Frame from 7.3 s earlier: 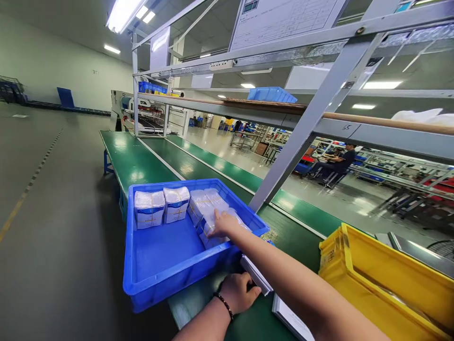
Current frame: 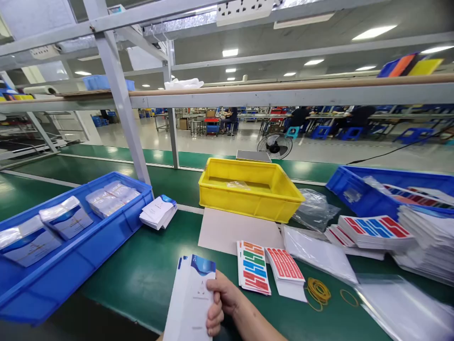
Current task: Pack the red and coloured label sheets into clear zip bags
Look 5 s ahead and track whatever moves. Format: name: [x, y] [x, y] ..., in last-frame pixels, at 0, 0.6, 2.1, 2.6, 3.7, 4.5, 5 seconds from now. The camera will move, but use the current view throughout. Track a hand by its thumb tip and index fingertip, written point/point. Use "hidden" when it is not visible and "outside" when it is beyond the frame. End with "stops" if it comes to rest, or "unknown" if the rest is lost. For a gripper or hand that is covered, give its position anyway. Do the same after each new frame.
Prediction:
stack of blue-and-white booklets: [192, 301] [201, 286] [196, 320] [193, 317] [187, 324] stops
left hand: [209, 277]/[217, 305] [192, 299]/[182, 265] [179, 295]/[194, 294] [175, 293]/[191, 289] [172, 304]/[185, 298] [171, 305]/[184, 295] [169, 306]/[180, 298]
right hand: [204, 282]/[199, 295] [206, 301]/[206, 271] [205, 296]/[213, 326] [206, 289]/[208, 319] [197, 299]/[206, 325] [204, 292]/[199, 321] [203, 288]/[198, 294]

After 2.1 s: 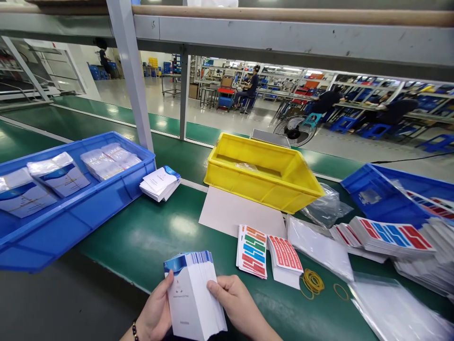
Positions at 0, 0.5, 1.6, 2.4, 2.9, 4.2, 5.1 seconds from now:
stack of blue-and-white booklets: [193, 297] [191, 296] [183, 299] stops
left hand: [176, 269]/[192, 272] [173, 268]/[190, 268] [168, 276]/[182, 272] [167, 277]/[181, 269] [165, 278]/[177, 271] [166, 276]/[175, 269] [165, 278]/[174, 268]
right hand: [206, 279]/[210, 305] [208, 274]/[207, 299] [197, 281]/[203, 304] [206, 276]/[196, 300] [205, 271]/[197, 274] [197, 276]/[194, 295] [199, 277]/[199, 298]

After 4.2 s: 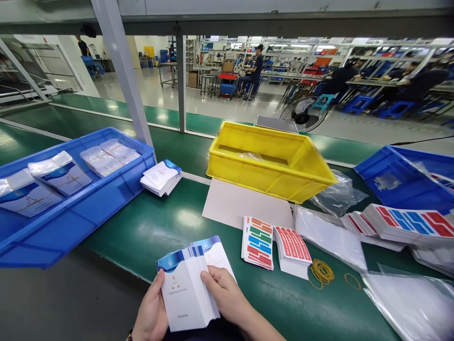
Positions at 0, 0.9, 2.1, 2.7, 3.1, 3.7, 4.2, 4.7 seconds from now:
stack of blue-and-white booklets: [187, 291] [188, 294] [183, 293] [188, 292] [188, 295] [177, 294] [185, 297] [187, 296]
left hand: [170, 270]/[179, 263] [169, 272]/[177, 262] [168, 270]/[171, 270] [171, 269]/[175, 268] [170, 270]/[174, 268] [160, 272]/[165, 269] [168, 271]/[171, 270] [169, 271]/[173, 268]
right hand: [199, 271]/[198, 289] [202, 272]/[203, 292] [199, 272]/[195, 291] [199, 274]/[205, 297] [200, 270]/[200, 290] [214, 256]/[215, 241] [196, 276]/[202, 300] [200, 270]/[195, 297]

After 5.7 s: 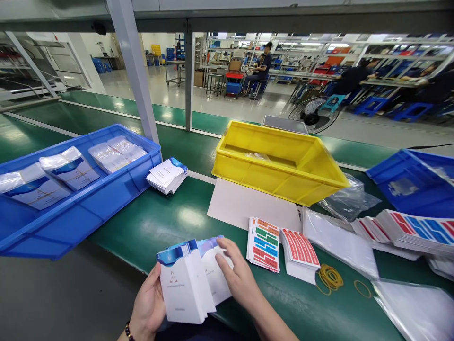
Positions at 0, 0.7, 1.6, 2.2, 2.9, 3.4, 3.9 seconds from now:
stack of blue-and-white booklets: [184, 284] [192, 283] [193, 288] [187, 285] [195, 290] [192, 285] [191, 288]
right hand: [216, 255]/[212, 245] [201, 270]/[201, 295] [208, 265]/[201, 264] [217, 257]/[209, 255] [203, 268]/[208, 291] [214, 259]/[207, 259] [198, 273]/[197, 297]

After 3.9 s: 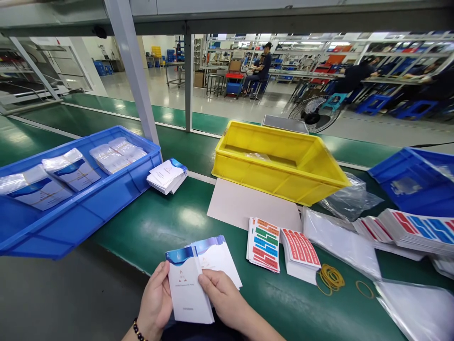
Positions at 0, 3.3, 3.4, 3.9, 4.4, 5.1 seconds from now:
stack of blue-and-white booklets: [189, 286] [211, 278] stops
blue-and-white booklet: hidden hidden [243, 243] [227, 232] [235, 238] [226, 247]
small bunch of instruction booklets: [167, 172] [175, 181] [189, 208] [177, 232] [133, 255] [152, 255]
left hand: [173, 262]/[170, 265] [164, 184]/[171, 182] [172, 207]/[181, 203] [146, 234]/[160, 216] [109, 261]/[111, 244] [137, 288]/[153, 260]

